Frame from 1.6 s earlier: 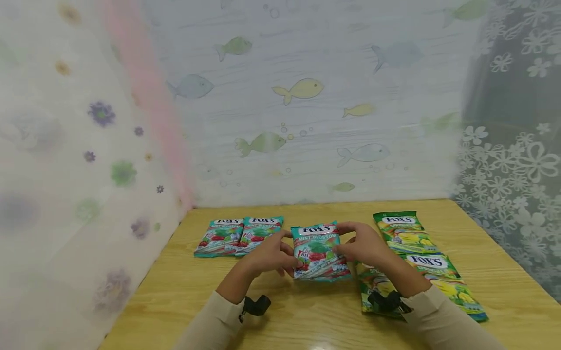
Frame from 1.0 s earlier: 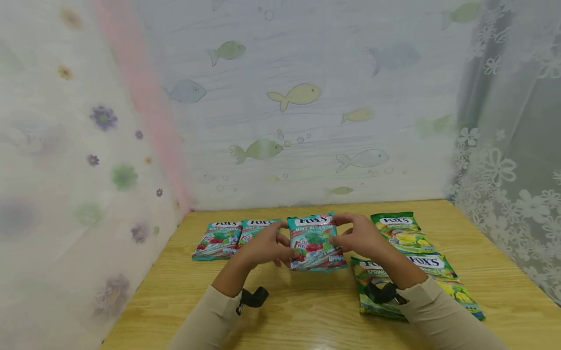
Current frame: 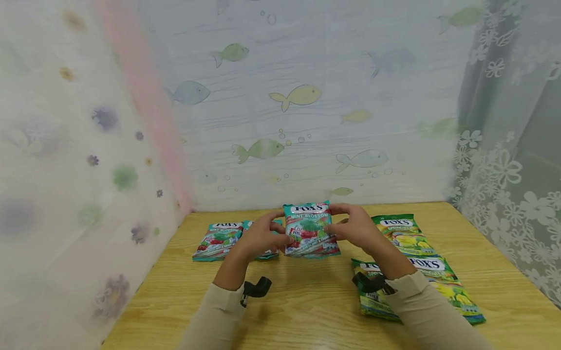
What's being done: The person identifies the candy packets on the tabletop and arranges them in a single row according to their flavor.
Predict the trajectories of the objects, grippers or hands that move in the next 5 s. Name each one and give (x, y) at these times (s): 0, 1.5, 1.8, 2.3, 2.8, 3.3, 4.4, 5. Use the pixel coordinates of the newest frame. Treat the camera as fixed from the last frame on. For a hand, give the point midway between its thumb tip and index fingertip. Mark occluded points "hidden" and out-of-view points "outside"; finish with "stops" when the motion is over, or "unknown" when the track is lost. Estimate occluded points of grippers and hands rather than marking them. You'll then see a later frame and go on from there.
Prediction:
teal Fox's Mint Blossom candy packet: (309, 230) (300, 227) (298, 230) (297, 233) (297, 235) (296, 237) stops
left hand: (288, 223) (280, 221) (279, 224) (280, 228) (279, 231) (279, 234) stops
right hand: (323, 216) (313, 219) (313, 222) (312, 226) (312, 230) (311, 232) (310, 237) (309, 237)

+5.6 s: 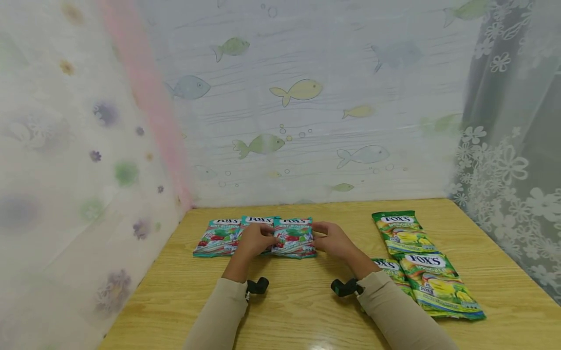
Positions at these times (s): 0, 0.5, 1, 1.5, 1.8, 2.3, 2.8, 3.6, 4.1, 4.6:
left hand: (276, 235) (278, 231) (298, 231) (325, 235) (341, 235) (359, 238) (368, 240) (384, 244) (385, 245) (391, 247)
right hand: (310, 231) (315, 225) (340, 220) (360, 218) (367, 217) (383, 214) (402, 211) (422, 221) (416, 229) (415, 228)

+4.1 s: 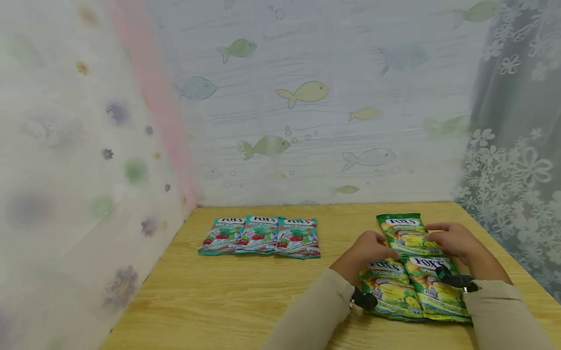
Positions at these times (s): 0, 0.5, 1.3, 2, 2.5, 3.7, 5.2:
green Fox's Spring Tea candy packet: (408, 235) (410, 235) (407, 230) (400, 225) (387, 223) (363, 222) (340, 233)
left hand: (390, 247) (396, 249) (397, 245) (384, 239) (372, 232) (346, 231) (324, 242)
right hand: (421, 231) (420, 231) (420, 225) (415, 222) (403, 220) (377, 220) (355, 235)

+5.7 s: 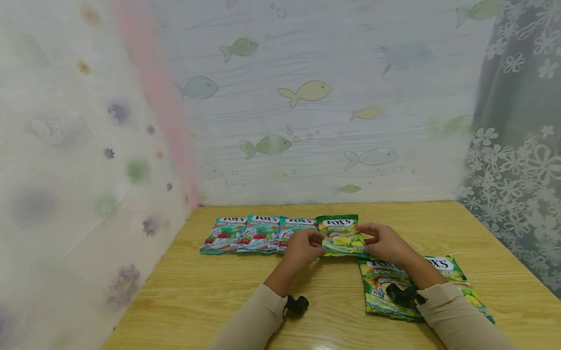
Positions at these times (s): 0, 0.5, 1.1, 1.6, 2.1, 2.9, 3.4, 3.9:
left hand: (324, 244) (323, 245) (323, 248) (323, 249) (324, 249) (340, 258) (360, 271) (366, 290)

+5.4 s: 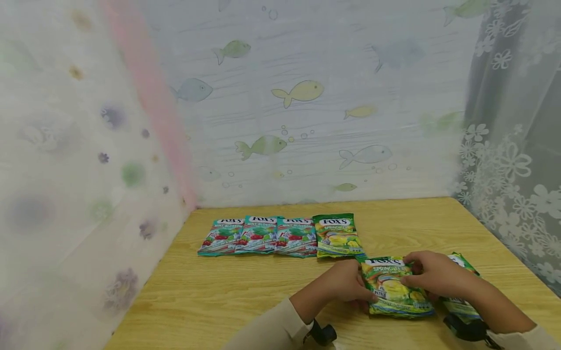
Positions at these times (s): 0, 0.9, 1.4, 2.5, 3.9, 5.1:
green Fox's Spring Tea candy packet: (394, 287) (390, 265) (386, 250) (382, 234) (380, 236) (380, 238)
left hand: (370, 301) (366, 259) (362, 245) (361, 232) (362, 238) (363, 242)
right hand: (398, 270) (398, 251) (394, 239) (393, 223) (389, 231) (388, 236)

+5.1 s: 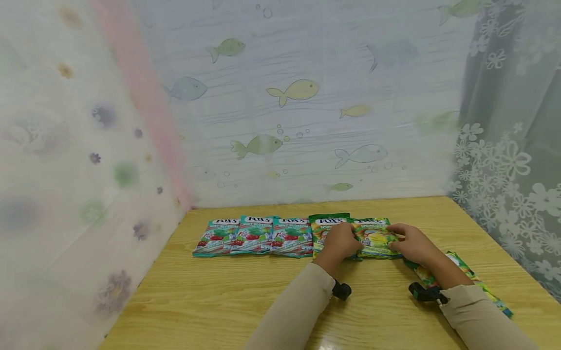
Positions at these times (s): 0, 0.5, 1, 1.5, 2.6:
left hand: (358, 241) (358, 243) (357, 244) (359, 241) (390, 262)
right hand: (384, 236) (383, 237) (384, 237) (384, 236) (434, 239)

